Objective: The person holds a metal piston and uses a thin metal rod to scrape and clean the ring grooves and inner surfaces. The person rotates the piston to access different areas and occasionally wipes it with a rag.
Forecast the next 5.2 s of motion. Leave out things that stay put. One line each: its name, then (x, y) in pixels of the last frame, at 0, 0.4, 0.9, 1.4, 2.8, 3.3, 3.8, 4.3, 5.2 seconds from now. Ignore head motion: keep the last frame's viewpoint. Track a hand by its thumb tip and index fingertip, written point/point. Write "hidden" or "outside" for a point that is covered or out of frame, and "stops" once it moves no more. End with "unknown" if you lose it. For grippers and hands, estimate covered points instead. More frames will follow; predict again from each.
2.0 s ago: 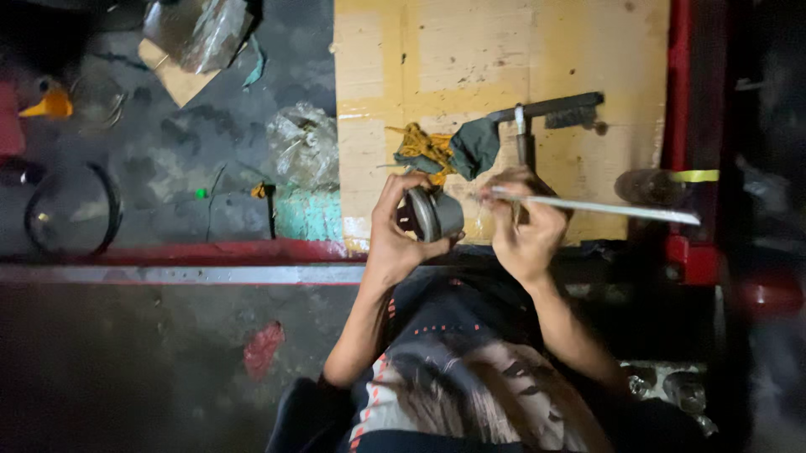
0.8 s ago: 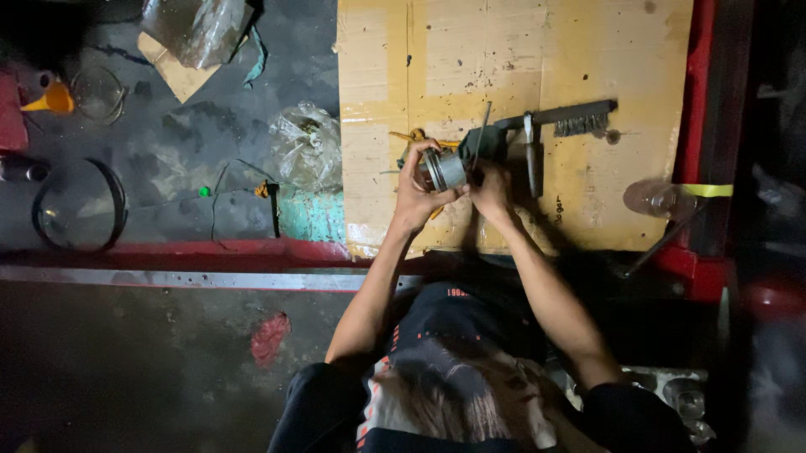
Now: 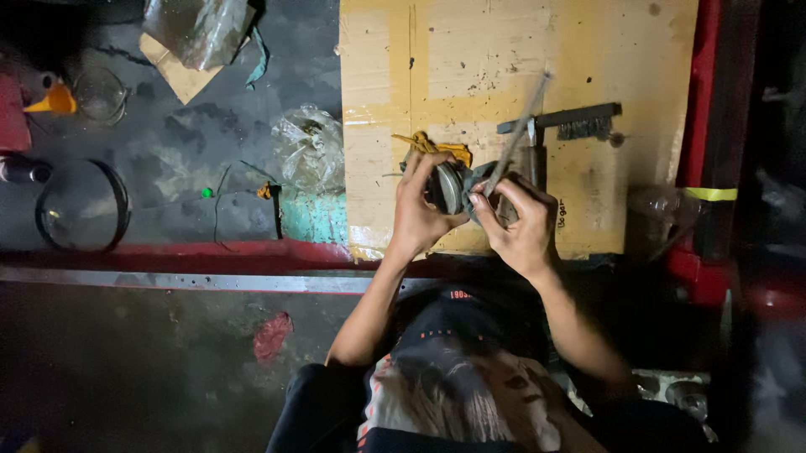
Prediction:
metal piston: (450, 189) (458, 202) (442, 192) (447, 193) (458, 203) (460, 216) (457, 217) stops
thin metal rod with wire tip: (516, 135) (513, 87) (522, 149) (558, 120) (642, 216) (630, 253) (602, 290) (609, 277) (607, 267)
dark green and orange rag: (474, 176) (461, 165) (470, 165) (475, 168) (441, 167) stops
left hand: (468, 210)/(452, 158) (466, 227)/(456, 173) (462, 217)/(439, 160) (467, 218)/(441, 164) (475, 233)/(460, 174) (473, 243)/(459, 187) (471, 242)/(456, 187) (471, 241)/(455, 189) (471, 248)/(453, 193)
right hand: (477, 198)/(480, 190) (472, 173)/(477, 168) (472, 210)/(474, 202) (485, 199)/(487, 194) (539, 204)/(540, 194) (523, 230)/(528, 213) (496, 239)/(503, 225) (493, 232)/(500, 222) (490, 232)/(498, 219)

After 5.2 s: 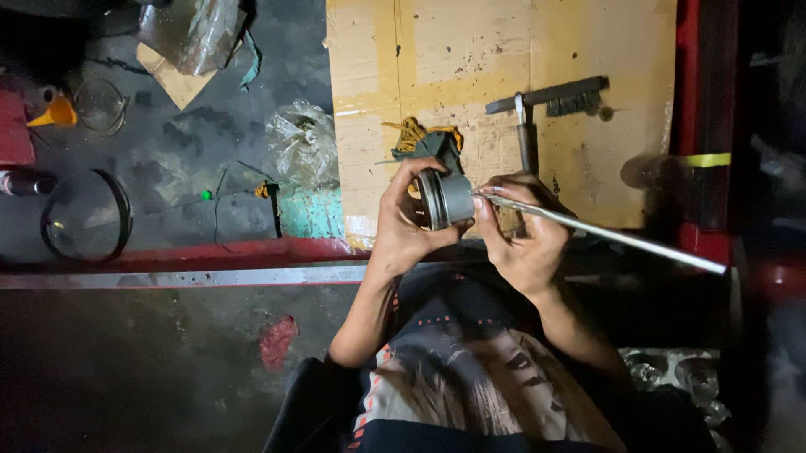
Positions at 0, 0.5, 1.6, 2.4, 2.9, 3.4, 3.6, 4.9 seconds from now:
thin metal rod with wire tip: (600, 232) (592, 244) (599, 244) (597, 232) (598, 223) (599, 247) (583, 267) (594, 234)

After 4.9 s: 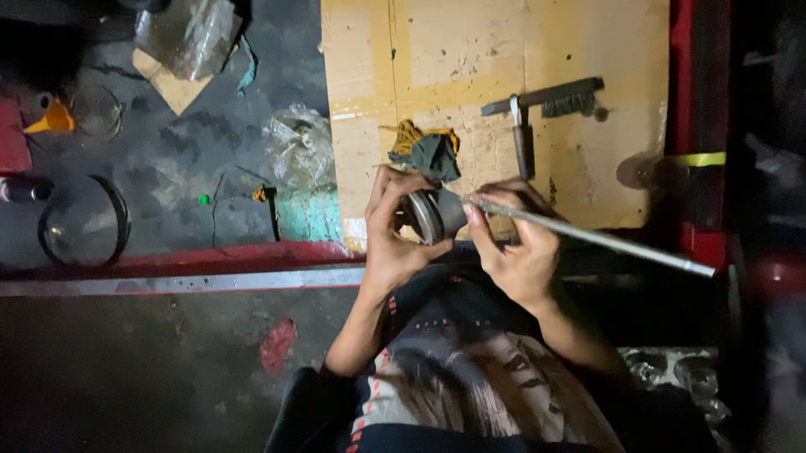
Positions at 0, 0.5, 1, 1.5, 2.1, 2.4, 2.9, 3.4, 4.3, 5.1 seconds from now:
thin metal rod with wire tip: (589, 235) (588, 221) (593, 217) (599, 216) (595, 198) (585, 217) (587, 212) (571, 243) (573, 220) (617, 254)
right hand: (472, 212)/(480, 197) (470, 208)/(477, 196) (473, 213)/(479, 201) (478, 212)/(484, 200) (477, 206)/(484, 193) (473, 209)/(478, 197) (475, 204)/(482, 192) (469, 211)/(476, 204) (474, 203)/(478, 197) (487, 225)/(493, 208)

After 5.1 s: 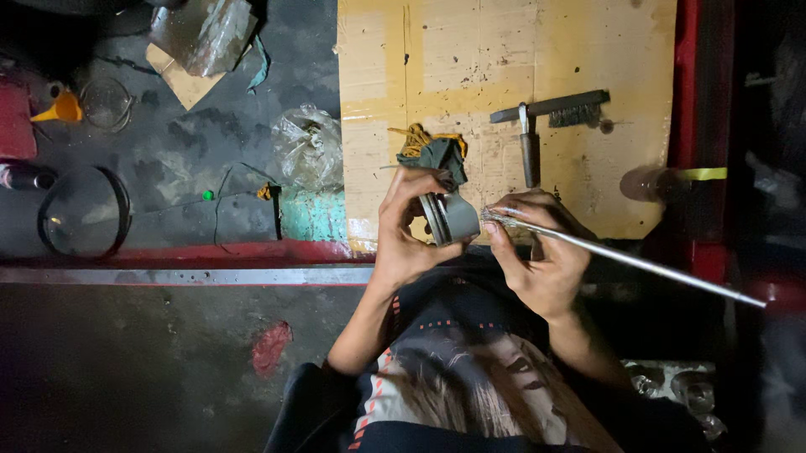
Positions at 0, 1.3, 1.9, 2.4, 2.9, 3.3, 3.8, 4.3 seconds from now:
metal piston: (451, 216) (437, 209) (434, 209) (436, 206) (434, 205) (449, 209) (438, 208) (441, 203)
thin metal rod with wire tip: (623, 258) (583, 252) (572, 240) (576, 229) (568, 196) (627, 191) (569, 249) (585, 213)
left hand: (465, 238)/(443, 189) (447, 227)/(436, 182) (442, 228)/(435, 178) (443, 232)/(436, 179) (443, 222)/(432, 175) (462, 225)/(441, 178) (450, 218)/(437, 183) (453, 220)/(429, 176)
right hand: (496, 226)/(502, 209) (473, 217)/(476, 206) (466, 213)/(469, 203) (468, 211)/(471, 203) (471, 191)/(475, 182) (519, 185)/(523, 171) (470, 217)/(475, 206) (484, 198)/(484, 188)

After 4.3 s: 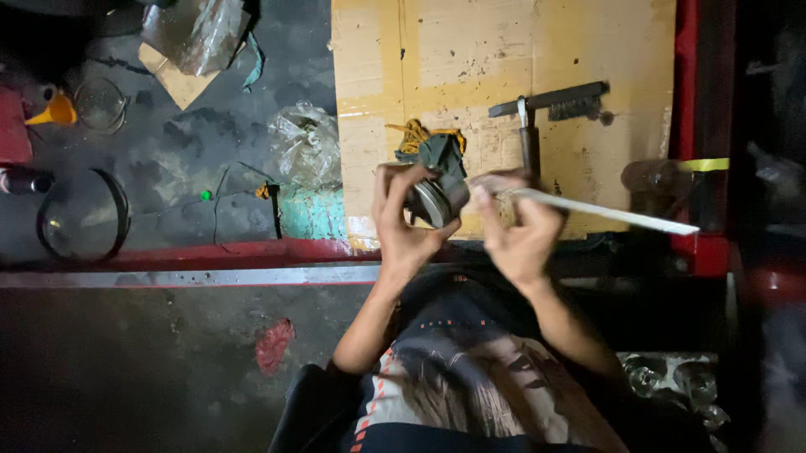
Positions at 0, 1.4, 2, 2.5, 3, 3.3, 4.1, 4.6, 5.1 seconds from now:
metal piston: (440, 200) (447, 207) (446, 205) (448, 211) (444, 206) (457, 216) (446, 213) (443, 211) (444, 206)
thin metal rod with wire tip: (586, 208) (581, 184) (581, 183) (586, 187) (587, 216) (639, 221) (586, 221) (578, 230) (581, 225)
left hand: (453, 217)/(427, 174) (463, 226)/(443, 173) (464, 227)/(438, 175) (466, 228)/(443, 179) (459, 228)/(435, 177) (471, 241)/(451, 186) (461, 234)/(441, 185) (459, 235)/(441, 185) (455, 229)/(438, 178)
right hand: (483, 194)/(483, 184) (480, 210)/(482, 203) (478, 207)/(479, 202) (476, 212)/(480, 206) (482, 224)/(481, 216) (524, 218)/(524, 206) (484, 220)/(482, 208) stops

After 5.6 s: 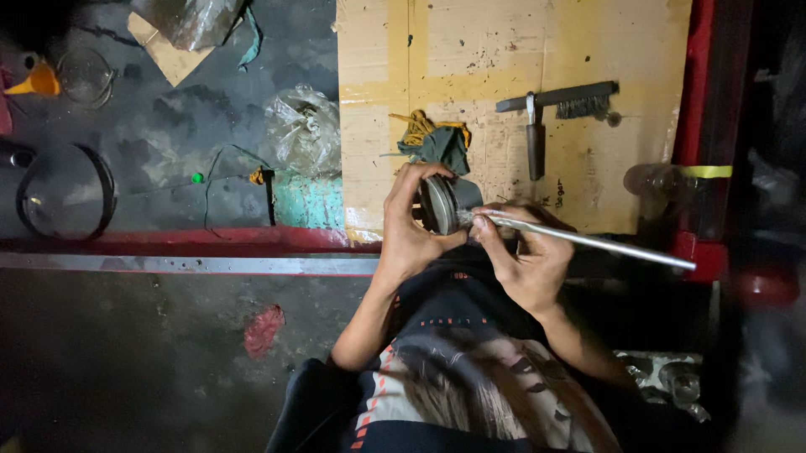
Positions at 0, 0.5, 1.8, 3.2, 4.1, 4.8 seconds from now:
metal piston: (450, 204) (451, 205) (461, 209) (469, 227) (452, 191) (460, 199)
thin metal rod with wire tip: (579, 239) (587, 219) (591, 211) (581, 280) (578, 257) (598, 255)
left hand: (467, 227)/(448, 177) (461, 234)/(448, 171) (461, 255)/(446, 167) (455, 269)/(466, 187) (456, 230)/(427, 162) (465, 237)/(431, 172)
right hand: (485, 220)/(485, 207) (494, 224)/(491, 211) (526, 227)/(527, 216) (486, 269)/(484, 259) (485, 232)/(489, 217) (504, 210)/(511, 202)

